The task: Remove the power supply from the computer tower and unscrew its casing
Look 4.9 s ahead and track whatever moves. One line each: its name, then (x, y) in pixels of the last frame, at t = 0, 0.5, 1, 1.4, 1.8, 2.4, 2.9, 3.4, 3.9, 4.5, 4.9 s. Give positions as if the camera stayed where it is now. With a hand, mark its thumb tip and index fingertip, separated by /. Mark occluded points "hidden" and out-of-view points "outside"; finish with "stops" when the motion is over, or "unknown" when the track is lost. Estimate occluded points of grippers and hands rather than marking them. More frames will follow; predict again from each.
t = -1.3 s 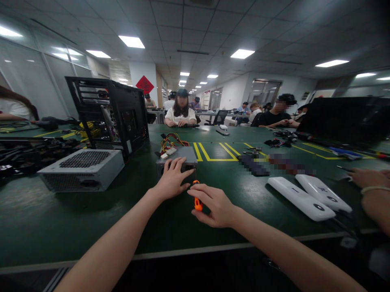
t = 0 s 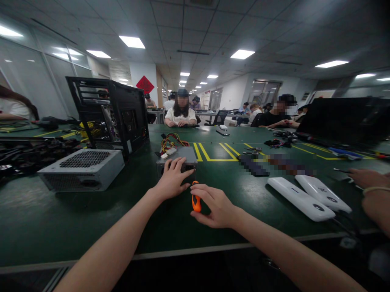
orange-handled screwdriver: (196, 199) (196, 199) (195, 200) (196, 199) (196, 199) (197, 198) (198, 197) (200, 196) (202, 196) stops
right hand: (193, 215)/(192, 196) (193, 216)/(189, 197) (193, 216)/(189, 197) (193, 215)/(190, 196) (193, 215)/(191, 198) (194, 212)/(191, 195) (194, 212)/(192, 195) (195, 210)/(195, 193) (194, 212)/(196, 193) (196, 210)/(198, 193) (195, 209)/(200, 192)

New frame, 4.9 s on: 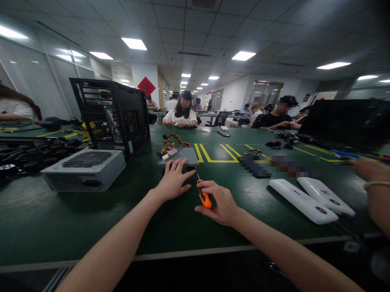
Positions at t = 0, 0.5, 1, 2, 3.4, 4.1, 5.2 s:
left hand: (189, 185)/(195, 171) (190, 184)/(195, 171) (189, 185)/(195, 171) (189, 185)/(195, 171) (190, 184)/(195, 171) (190, 185)/(195, 171) (187, 174)/(189, 160)
right hand: (197, 210)/(201, 193) (198, 209)/(201, 193) (197, 211)/(201, 195) (196, 213)/(195, 196) (197, 210)/(194, 193) (199, 208)/(201, 193) (205, 198)/(202, 193)

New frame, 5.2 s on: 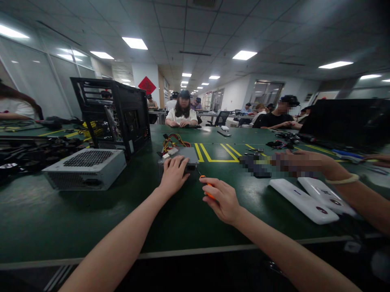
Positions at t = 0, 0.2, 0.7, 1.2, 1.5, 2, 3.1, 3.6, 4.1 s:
orange-handled screwdriver: (208, 190) (210, 189) (210, 192) (210, 192) (212, 194) (211, 196) (205, 196) (204, 195) (202, 194)
right hand: (205, 198)/(203, 192) (207, 196)/(203, 188) (202, 192)/(203, 188) (203, 190)/(204, 187) (204, 193)/(204, 191) (202, 192)/(202, 191) (198, 199)/(198, 188) (198, 207)/(195, 190) (200, 206)/(195, 190)

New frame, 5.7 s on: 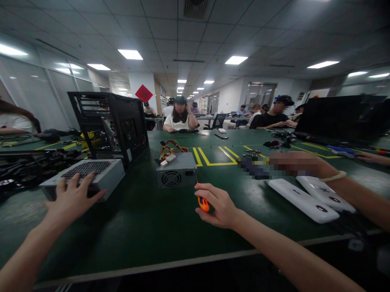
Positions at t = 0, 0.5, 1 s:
orange-handled screwdriver: (202, 200) (198, 202) (196, 203)
right hand: (198, 210)/(196, 196) (194, 214)/(192, 199) (192, 215)/(189, 199)

